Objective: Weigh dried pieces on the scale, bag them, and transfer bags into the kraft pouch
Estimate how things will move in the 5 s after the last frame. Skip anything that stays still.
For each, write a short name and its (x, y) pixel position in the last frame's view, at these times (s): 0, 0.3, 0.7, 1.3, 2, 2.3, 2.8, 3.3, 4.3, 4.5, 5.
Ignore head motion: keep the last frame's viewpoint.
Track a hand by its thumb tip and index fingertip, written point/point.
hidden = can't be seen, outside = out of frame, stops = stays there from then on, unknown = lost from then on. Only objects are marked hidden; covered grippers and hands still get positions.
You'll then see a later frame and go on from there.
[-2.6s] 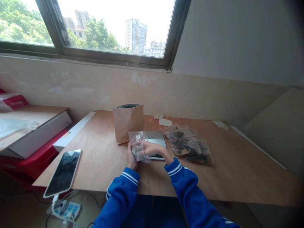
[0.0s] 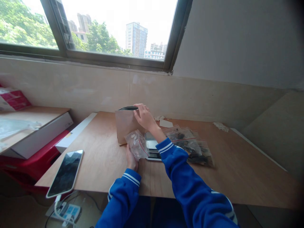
clear zip bag with red seal: (137, 144) (140, 146) (148, 151) (131, 154) (132, 159) stops
clear zip bag with white label: (189, 148) (189, 148) (189, 148) (191, 148) (191, 158) (168, 163) (163, 163) (162, 164) (166, 181) (170, 178) (167, 176)
left hand: (130, 144)/(136, 140) (132, 142)/(136, 139) (142, 146)/(141, 146) (130, 149)/(125, 142) (149, 160)/(151, 156) (153, 156)/(161, 162) (156, 163)/(164, 168) (155, 164)/(164, 170) (154, 166)/(155, 174) (156, 164)/(158, 171) (156, 164)/(157, 172)
right hand: (135, 110)/(134, 108) (142, 134)/(145, 133) (153, 136)/(152, 141) (172, 147)/(179, 140) (181, 156)/(179, 154) (163, 170)/(161, 177) (156, 166)/(155, 163) (159, 162)/(158, 166) (156, 169)/(155, 174) (158, 167)/(158, 172) (157, 167)/(157, 172)

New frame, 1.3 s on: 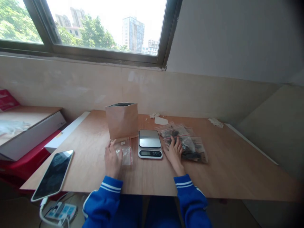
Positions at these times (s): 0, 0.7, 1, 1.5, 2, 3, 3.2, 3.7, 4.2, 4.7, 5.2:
clear zip bag with white label: (183, 145) (181, 155) (151, 163) (147, 162) (145, 164) (147, 181) (150, 178) (149, 175) (150, 174) (150, 172) (145, 174)
left hand: (122, 148)/(117, 140) (140, 158)/(143, 154) (142, 154)/(152, 160) (145, 161)/(154, 165) (144, 162)/(154, 168) (144, 164)/(145, 172) (146, 162)/(148, 170) (146, 162)/(148, 170) (146, 163)/(147, 171) (145, 160)/(146, 168) (144, 161)/(142, 169)
right hand: (166, 144)/(173, 137) (173, 152)/(171, 151) (152, 169)/(149, 176) (145, 164)/(145, 162) (149, 160)/(148, 164) (144, 167)/(144, 173) (147, 165)/(147, 170) (147, 166)/(147, 171) (146, 165)/(147, 170) (147, 161)/(145, 164) (144, 164)/(140, 165)

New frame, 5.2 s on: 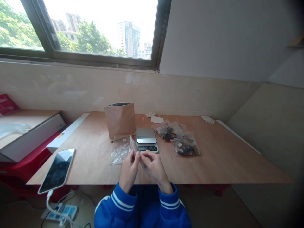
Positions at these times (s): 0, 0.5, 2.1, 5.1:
clear zip bag with white label: (138, 155) (136, 156) (134, 140) (126, 141)
dark brown dried slices: hidden hidden (132, 148) (126, 141)
left hand: (139, 152)/(138, 160) (136, 152)/(139, 159) (125, 140)/(137, 138) (121, 138)/(123, 138)
right hand: (139, 154)/(137, 156) (138, 155)/(136, 158) (144, 134)/(145, 133) (123, 139)/(121, 137)

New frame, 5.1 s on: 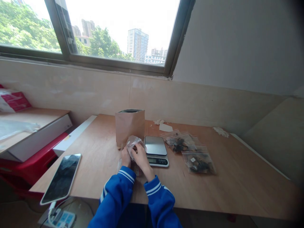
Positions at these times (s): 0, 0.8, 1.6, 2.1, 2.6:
dark brown dried slices: (134, 150) (145, 128) (129, 106) (128, 112) hidden
right hand: (132, 148)/(130, 145) (141, 127)/(140, 125) (126, 106)/(125, 104) (126, 114)/(128, 117) (126, 112)/(130, 118)

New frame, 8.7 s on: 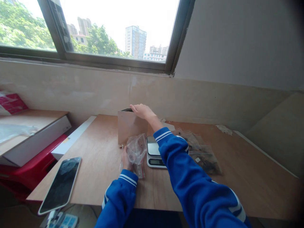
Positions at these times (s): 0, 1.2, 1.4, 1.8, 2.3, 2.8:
clear zip bag with white label: (136, 150) (137, 150) (137, 151) (138, 154) (145, 159) (146, 161)
left hand: (127, 145)/(134, 143) (128, 146)/(136, 143) (127, 144)/(134, 142) (128, 145)/(131, 142) (135, 150)/(135, 149) (133, 156)/(133, 156)
right hand: (129, 108)/(133, 113) (127, 109)/(131, 116) (129, 114)/(130, 114) (144, 143)/(147, 141) (155, 156)/(150, 153) (158, 168)/(155, 164)

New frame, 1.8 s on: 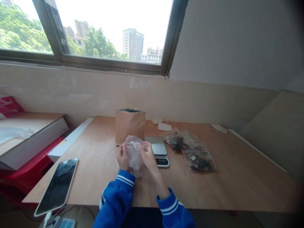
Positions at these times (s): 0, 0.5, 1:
clear zip bag with white label: (134, 153) (141, 158) (142, 160)
left hand: (125, 145)/(128, 142) (131, 150)/(132, 149) (130, 156)/(130, 155)
right hand: (140, 142)/(144, 140) (150, 154)/(147, 152) (154, 166)/(151, 162)

